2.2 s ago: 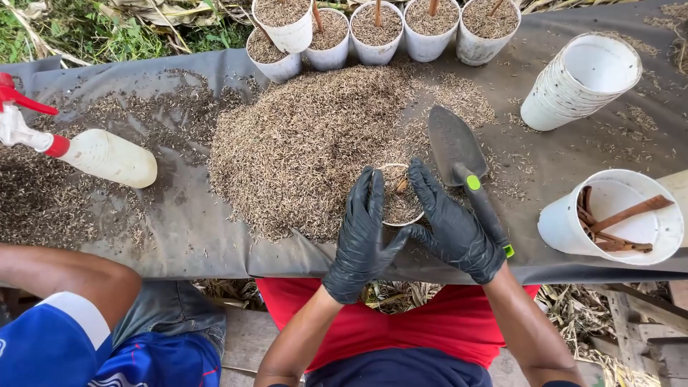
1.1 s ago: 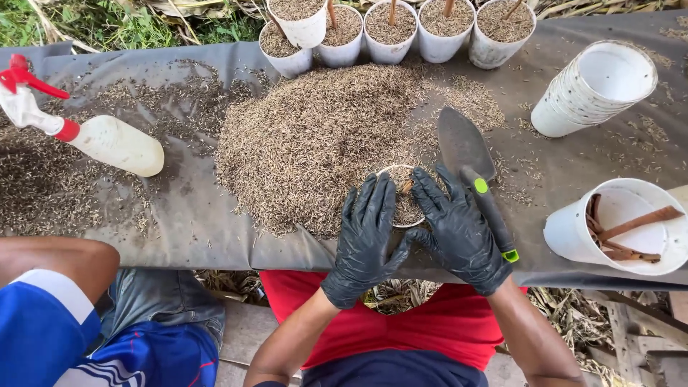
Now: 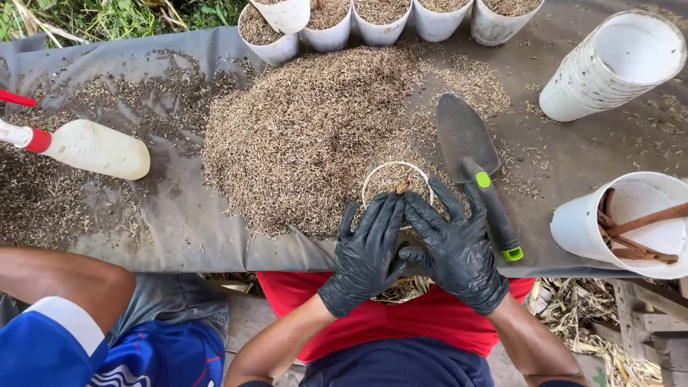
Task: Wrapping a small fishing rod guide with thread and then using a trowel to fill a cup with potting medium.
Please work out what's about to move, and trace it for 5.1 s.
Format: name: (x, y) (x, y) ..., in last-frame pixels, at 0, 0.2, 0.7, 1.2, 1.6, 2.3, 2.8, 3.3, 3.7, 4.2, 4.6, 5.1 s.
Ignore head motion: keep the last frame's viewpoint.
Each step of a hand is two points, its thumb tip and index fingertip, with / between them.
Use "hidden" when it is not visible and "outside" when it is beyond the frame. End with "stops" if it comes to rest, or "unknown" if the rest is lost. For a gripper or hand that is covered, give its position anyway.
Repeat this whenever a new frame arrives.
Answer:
left hand: (408, 244)/(404, 203) (407, 243)/(404, 203) (409, 247)/(406, 206) (403, 243)/(391, 192) (409, 233)/(400, 184) (389, 229)/(376, 178) (410, 217)/(404, 175) (402, 239)/(386, 181) (400, 233)/(396, 187) (392, 234)/(391, 198) (396, 236)/(398, 207) (398, 237)/(400, 202)
right hand: (395, 252)/(402, 202) (394, 251)/(400, 203) (395, 255)/(402, 215) (408, 249)/(413, 201) (404, 234)/(409, 188) (415, 225)/(418, 173) (401, 215)/(395, 177) (412, 243)/(410, 187) (404, 249)/(400, 205) (409, 246)/(408, 206) (390, 253)/(389, 211) (390, 249)/(396, 204)

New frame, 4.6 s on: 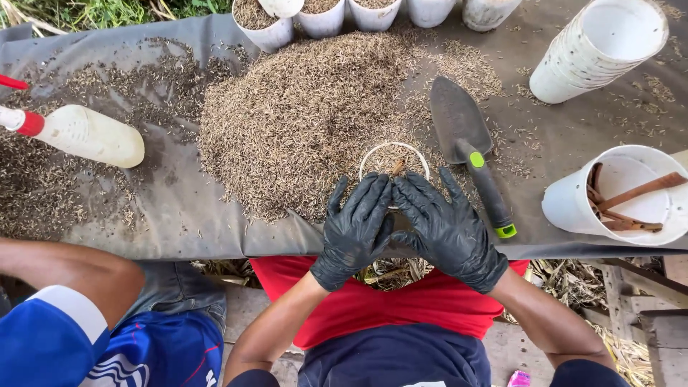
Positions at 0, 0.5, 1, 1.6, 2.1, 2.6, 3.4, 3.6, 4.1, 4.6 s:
left hand: (393, 214)/(394, 185) (395, 215)/(396, 180) (402, 217)/(399, 178) (396, 213)/(390, 171) (398, 224)/(393, 182) (408, 214)/(396, 162) (405, 197)/(389, 138) (408, 197)/(392, 138) (402, 197)/(390, 150) (397, 194)/(392, 162)
right hand: (387, 232)/(385, 189) (387, 228)/(392, 182) (403, 224)/(403, 177) (398, 223)/(398, 179) (402, 224)/(399, 179) (395, 216)/(395, 165) (397, 212)/(398, 161) (395, 212)/(396, 158) (400, 215)/(403, 164) (393, 217)/(395, 176)

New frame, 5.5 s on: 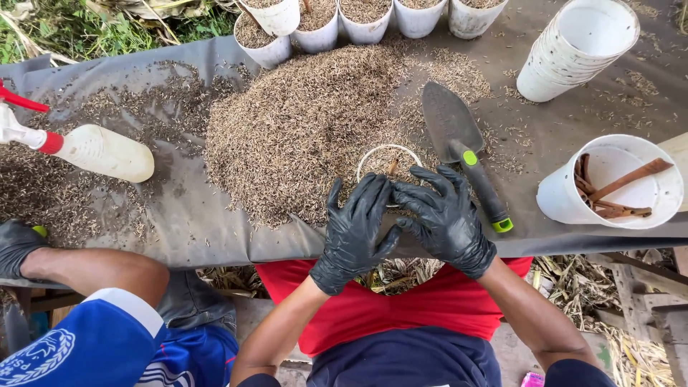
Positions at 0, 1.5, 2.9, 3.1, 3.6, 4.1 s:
left hand: (399, 224)/(391, 185) (396, 183)/(377, 153) (399, 205)/(389, 149) (394, 199)/(387, 150) (396, 201)/(388, 151) (396, 209)/(376, 151)
right hand: (389, 223)/(397, 195) (390, 214)/(394, 169) (408, 185)/(390, 155) (395, 194)/(386, 166) (393, 202)/(385, 164) (398, 217)/(396, 163)

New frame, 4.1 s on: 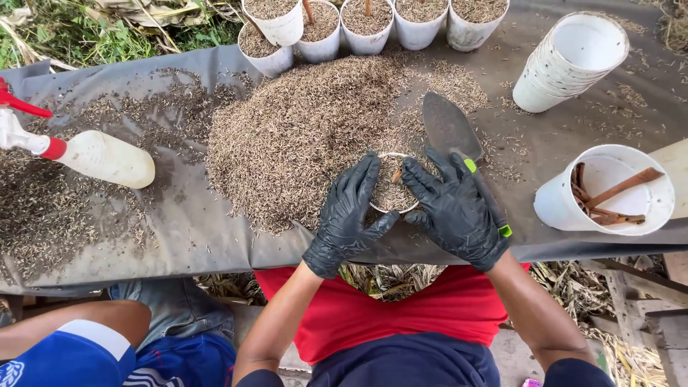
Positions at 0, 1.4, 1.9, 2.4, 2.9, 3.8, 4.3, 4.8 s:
left hand: (400, 216)/(380, 159) (396, 224)/(374, 174) (397, 223)/(382, 178) (399, 231)/(378, 167) (399, 242)/(388, 160) (396, 219)/(372, 164) (394, 221)/(384, 166) (400, 212)/(379, 163)
right hand: (402, 223)/(401, 170) (410, 217)/(425, 173) (400, 202)/(410, 164) (408, 221)/(413, 172) (394, 217)/(397, 162) (411, 220)/(420, 172) (402, 221)/(402, 181) (414, 208)/(398, 180)

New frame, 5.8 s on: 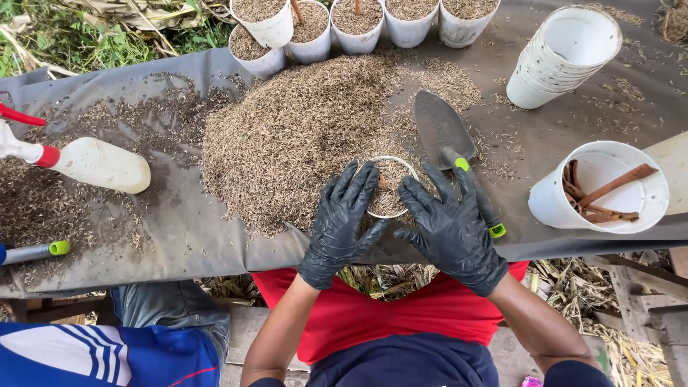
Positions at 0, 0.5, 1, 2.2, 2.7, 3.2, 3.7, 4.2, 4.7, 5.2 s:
left hand: (387, 207)/(367, 166) (381, 229)/(369, 186) (391, 230)/(386, 191) (398, 223)/(384, 175) (403, 224)/(382, 183) (392, 236)/(386, 191) (386, 231)/(392, 198) (380, 225)/(381, 186) (385, 221)/(379, 173) (395, 224)/(385, 172)
right hand: (398, 216)/(414, 173) (396, 228)/(400, 191) (386, 241)/(381, 207) (385, 217)/(375, 193) (385, 214)/(375, 185) (394, 223)/(390, 202) (394, 217)/(394, 194) (396, 223)/(392, 198) (390, 221)/(388, 187) (390, 219)/(386, 176)

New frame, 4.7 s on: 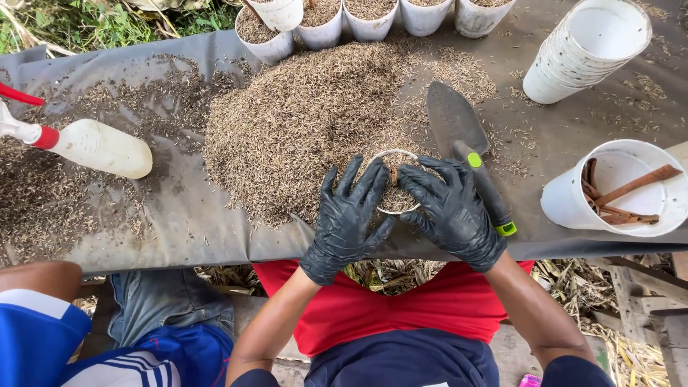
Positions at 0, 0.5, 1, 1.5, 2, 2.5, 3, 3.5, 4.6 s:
left hand: (394, 217)/(391, 167) (405, 220)/(397, 167) (410, 228)/(403, 167) (404, 230)/(392, 167) (406, 245)/(403, 194) (405, 242)/(405, 199) (397, 229)/(397, 192) (392, 226)/(391, 186) (403, 212)/(398, 156)
right hand: (400, 217)/(399, 182) (399, 214)/(397, 171) (398, 216)/(399, 164) (404, 219)/(406, 167) (406, 232)/(401, 191) (399, 231)/(398, 203) (401, 221)/(402, 187) (399, 223)/(398, 177) (398, 216)/(396, 166)

